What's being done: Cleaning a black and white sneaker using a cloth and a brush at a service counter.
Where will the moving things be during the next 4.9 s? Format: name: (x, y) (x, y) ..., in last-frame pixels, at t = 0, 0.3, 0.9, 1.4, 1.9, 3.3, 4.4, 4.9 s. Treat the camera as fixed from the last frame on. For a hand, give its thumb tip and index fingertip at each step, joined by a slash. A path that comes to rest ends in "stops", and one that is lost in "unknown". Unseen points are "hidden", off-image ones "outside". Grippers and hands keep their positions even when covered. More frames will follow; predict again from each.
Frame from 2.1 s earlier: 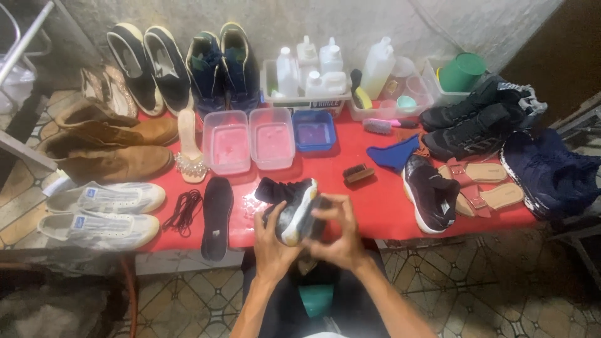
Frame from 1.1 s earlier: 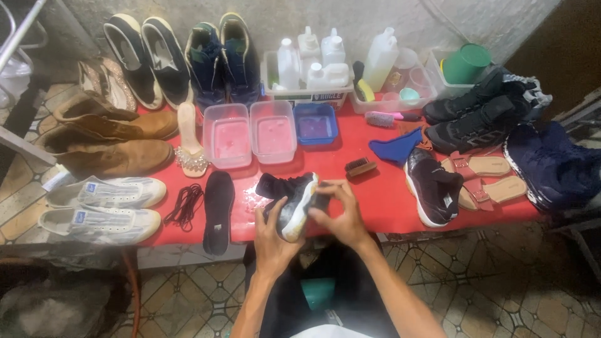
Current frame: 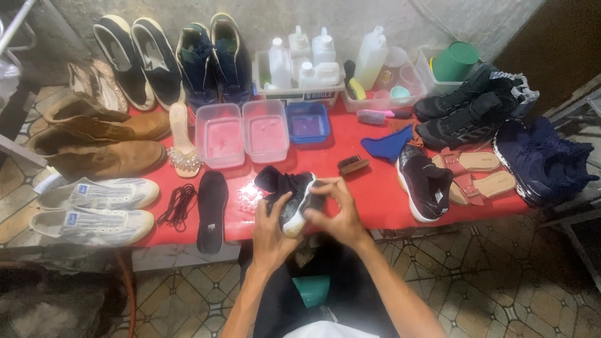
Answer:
black and white sneaker: (292, 197) (292, 195) (293, 194) (295, 192) (298, 194) (299, 193) (281, 208) (279, 206)
black shoe brush: (315, 201) (316, 202) (316, 206) (311, 215) (335, 192) (319, 213) (303, 210) (299, 200)
left hand: (298, 235)/(289, 195) (302, 230)/(291, 191) (305, 231)/(294, 191) (306, 226)/(298, 188) (312, 225)/(295, 187) (307, 223)/(298, 188) (294, 241)/(275, 210) (290, 240)/(272, 212)
right hand: (305, 216)/(311, 192) (304, 218)/(314, 194) (304, 223)/(313, 197) (299, 235)/(305, 209) (314, 212)/(326, 190) (305, 233)/(318, 205) (294, 226)/(303, 202) (296, 220)/(300, 199)

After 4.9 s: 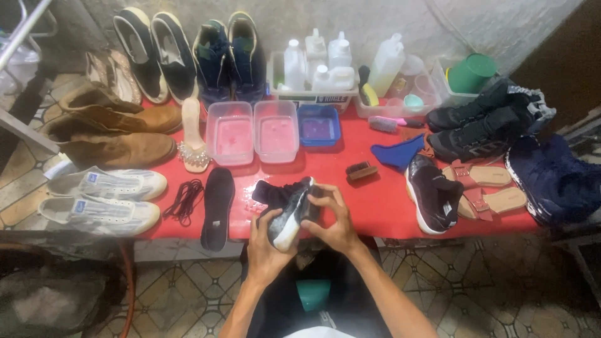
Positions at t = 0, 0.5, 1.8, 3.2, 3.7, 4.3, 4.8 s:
black shoe brush: (308, 204) (319, 193) (312, 202) (325, 186) (323, 193) (323, 186) (317, 192)
right hand: (304, 224)/(310, 203) (313, 207)/(320, 186) (308, 224)/(311, 201) (313, 208)/(319, 188) (312, 210)/(318, 192) stops

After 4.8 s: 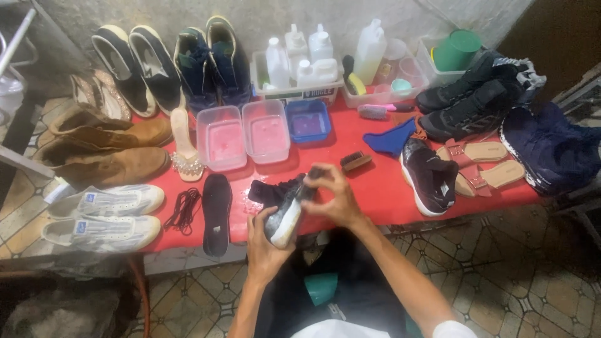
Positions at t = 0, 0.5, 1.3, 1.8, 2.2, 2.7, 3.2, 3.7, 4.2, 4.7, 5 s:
black and white sneaker: (282, 207) (282, 207) (285, 206) (285, 205) (288, 203) (287, 204) (293, 200) (293, 190) (299, 190) stops
black shoe brush: (309, 185) (306, 194) (307, 207) (306, 196) (321, 183) (304, 207) (327, 194) (328, 189) (318, 206) (330, 192) (318, 212)
left hand: (292, 239)/(276, 209) (291, 242)/(278, 211) (290, 239)/(279, 209) (293, 240)/(282, 209) (292, 240)/(283, 208) (297, 238)/(285, 203) (302, 234)/(287, 196) (307, 214)/(288, 185) (312, 212)/(301, 185) (317, 222)/(305, 190) (310, 230)/(309, 188)
right hand: (304, 205)/(305, 185) (302, 216)/(304, 195) (305, 227)/(305, 206) (305, 216)/(307, 197) (311, 206)/(316, 185) (300, 229)/(303, 205) (317, 208)/(327, 189) (317, 211)/(329, 185) (310, 226)/(316, 198) (317, 223)/(323, 195) (318, 234)/(314, 209)

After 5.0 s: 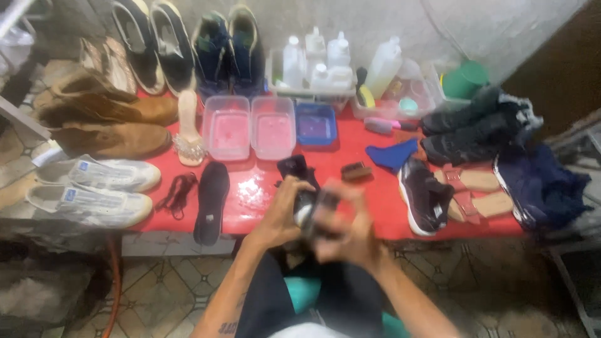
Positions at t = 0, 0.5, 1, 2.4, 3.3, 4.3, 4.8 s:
black and white sneaker: (302, 194) (304, 194) (305, 193) (289, 197) (284, 202) (277, 209) (277, 209)
black shoe brush: (321, 213) (324, 210) (332, 193) (323, 192) (312, 202) (306, 201) (323, 188)
left hand: (307, 231)/(313, 189) (301, 236)/(318, 186) (303, 237)/(318, 183) (295, 233)/(286, 189) (292, 234)/(272, 199) (285, 240)/(262, 214) (283, 241)/(268, 206)
right hand: (317, 235)/(318, 209) (320, 239)/(319, 210) (320, 227)/(322, 197) (308, 215)/(323, 190) (299, 224)/(312, 197) (298, 220)/(304, 201) (307, 203)/(317, 185)

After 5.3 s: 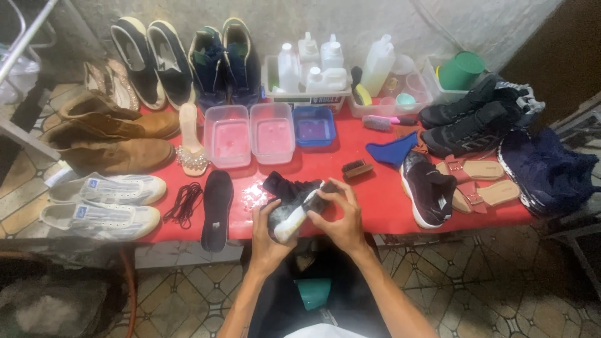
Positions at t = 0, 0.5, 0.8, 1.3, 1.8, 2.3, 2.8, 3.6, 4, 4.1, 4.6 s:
black and white sneaker: (290, 206) (289, 203) (289, 203) (288, 205) (288, 204) (288, 203) (288, 202) (292, 198) (293, 196) (295, 194) (297, 188)
black shoe brush: (320, 197) (316, 195) (323, 191) (315, 194) (330, 182) (318, 190) (311, 198) (322, 189) (319, 200) (320, 199) (324, 199)
left hand: (298, 236)/(279, 201) (296, 234)/(277, 198) (297, 234)/(276, 199) (300, 233)/(276, 199) (300, 232)/(275, 200) (301, 229)/(273, 198) (303, 229)/(277, 195) (305, 226)/(279, 193) (305, 224)/(281, 188) (305, 222)/(281, 187) (312, 214)/(290, 175)

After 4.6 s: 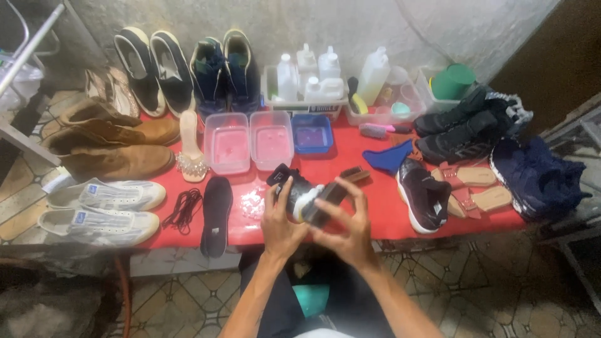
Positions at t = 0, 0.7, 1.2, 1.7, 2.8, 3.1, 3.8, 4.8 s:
black and white sneaker: (298, 193) (293, 196) (288, 204) (285, 209) (285, 217) (278, 221) (278, 221) (282, 209)
black shoe brush: (324, 204) (326, 193) (319, 195) (316, 195) (321, 200) (324, 172) stops
blue cloth: (388, 158) (388, 158) (388, 158) (388, 158) (388, 158) (388, 158) (399, 150) (356, 190)
left hand: (312, 218)/(292, 180) (310, 218)/(287, 183) (302, 227)/(279, 192) (296, 232)/(274, 203) (291, 243)/(272, 216) (281, 249)/(260, 222) (280, 251)/(254, 221) (287, 230)/(261, 200)
right hand: (312, 224)/(321, 198) (307, 215)/(317, 191) (308, 207)/(315, 186) (304, 210)/(308, 189) (313, 214)/(318, 194) (314, 182)/(331, 156) (373, 158)/(378, 147) (358, 181)/(364, 191)

